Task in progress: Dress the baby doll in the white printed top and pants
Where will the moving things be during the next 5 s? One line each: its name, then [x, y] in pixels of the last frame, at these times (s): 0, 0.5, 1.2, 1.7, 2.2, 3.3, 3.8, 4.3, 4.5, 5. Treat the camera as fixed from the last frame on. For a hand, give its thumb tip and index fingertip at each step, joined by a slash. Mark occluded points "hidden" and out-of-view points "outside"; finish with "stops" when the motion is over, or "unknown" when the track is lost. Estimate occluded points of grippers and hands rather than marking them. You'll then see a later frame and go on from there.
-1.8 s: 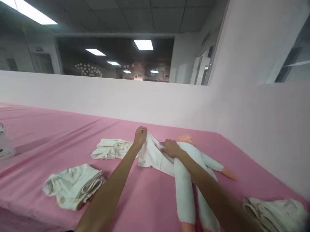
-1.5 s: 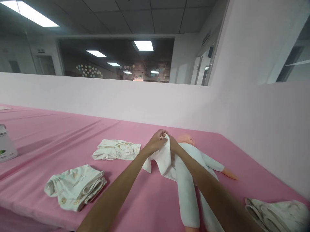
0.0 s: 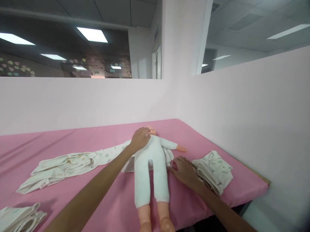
baby doll: [150, 158] [152, 165] [147, 162] [147, 163] [151, 165] [145, 163] [145, 165] stops
white printed baby top: [129, 157] [145, 155] [156, 156] [157, 156] [159, 156] [148, 153] [147, 156] [144, 155] [144, 155] [146, 156]
left hand: [148, 135]/[150, 133] [164, 147]/[167, 142] [162, 143]/[163, 138] [163, 145]/[164, 139] [180, 143]/[177, 139] [171, 149]/[171, 147] [129, 151]/[126, 148] unknown
right hand: [170, 165]/[174, 166] [179, 159]/[178, 161] [188, 144]/[188, 142] [173, 145]/[173, 145] [178, 138]/[178, 139] [173, 142]/[171, 137] [171, 161]/[171, 154] [154, 156]/[150, 147] [154, 161]/[147, 151] [157, 143]/[160, 143]

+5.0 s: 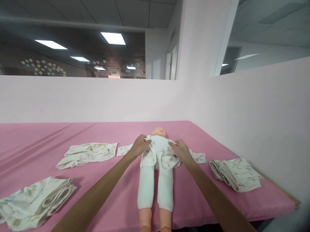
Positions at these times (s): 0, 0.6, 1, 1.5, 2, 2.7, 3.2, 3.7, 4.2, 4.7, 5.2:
left hand: [152, 141]/[149, 139] [151, 138]/[149, 140] [151, 134]/[151, 135] [155, 135]/[156, 136] [156, 135]/[157, 135] [157, 135]/[157, 139] [156, 137]/[156, 140] [155, 137]/[152, 140] [156, 138]/[151, 139] [156, 137]/[153, 139] [156, 138]/[154, 139]
right hand: [169, 142]/[172, 143] [167, 138]/[170, 138] [164, 136]/[163, 137] [162, 132]/[160, 134] [160, 134]/[159, 136] [160, 134]/[159, 135] [159, 136]/[156, 135] [160, 140]/[154, 136] [160, 141]/[157, 132] [159, 140]/[155, 138] [160, 140]/[155, 136]

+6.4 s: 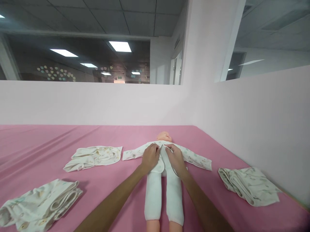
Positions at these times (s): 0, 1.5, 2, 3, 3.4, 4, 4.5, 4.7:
left hand: [158, 148]/[159, 151] [159, 148]/[159, 152] [160, 149]/[160, 151] [161, 153]/[163, 155] [162, 154]/[162, 158] [160, 157]/[162, 160] stops
right hand: [167, 148]/[163, 146] [163, 152]/[159, 149] [164, 152]/[161, 148] [170, 151]/[168, 150] [169, 154]/[166, 152] [167, 157]/[164, 155] [167, 159]/[161, 156] [168, 161]/[160, 155]

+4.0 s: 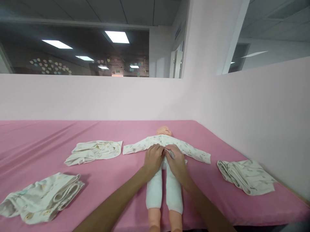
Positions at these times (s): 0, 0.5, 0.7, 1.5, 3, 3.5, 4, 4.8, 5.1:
baby doll: [164, 164] [164, 164] [164, 164] [164, 164] [164, 154] [165, 152] [171, 153] stops
white printed baby pants: [246, 177] [246, 177] [246, 177] [246, 177] [246, 177] [246, 177] [254, 177] [208, 187] [205, 203]
left hand: [160, 151]/[162, 153] [161, 151]/[162, 153] [161, 151]/[162, 155] [162, 147]/[162, 153] [153, 138]/[154, 141] [153, 137]/[152, 140] [145, 143]/[144, 144] [191, 165]/[189, 168] [183, 160]/[178, 164]
right hand: [168, 150]/[164, 149] [167, 153]/[162, 150] [168, 154]/[160, 149] [167, 155]/[162, 148] [169, 140]/[169, 141] [170, 138]/[170, 136] [214, 166]/[213, 165] [204, 169]/[192, 154] [206, 176]/[191, 162]

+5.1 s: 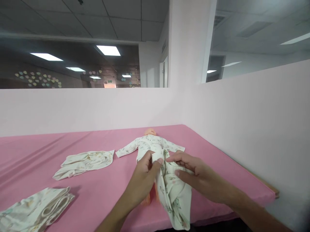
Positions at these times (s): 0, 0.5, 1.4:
white printed baby pants: [173, 188] [165, 170] [178, 175]
left hand: [161, 157]/[158, 162] [155, 141]/[154, 145] [178, 147]/[177, 145]
right hand: [177, 168]/[167, 158] [166, 153]/[167, 150] [172, 140]/[168, 139]

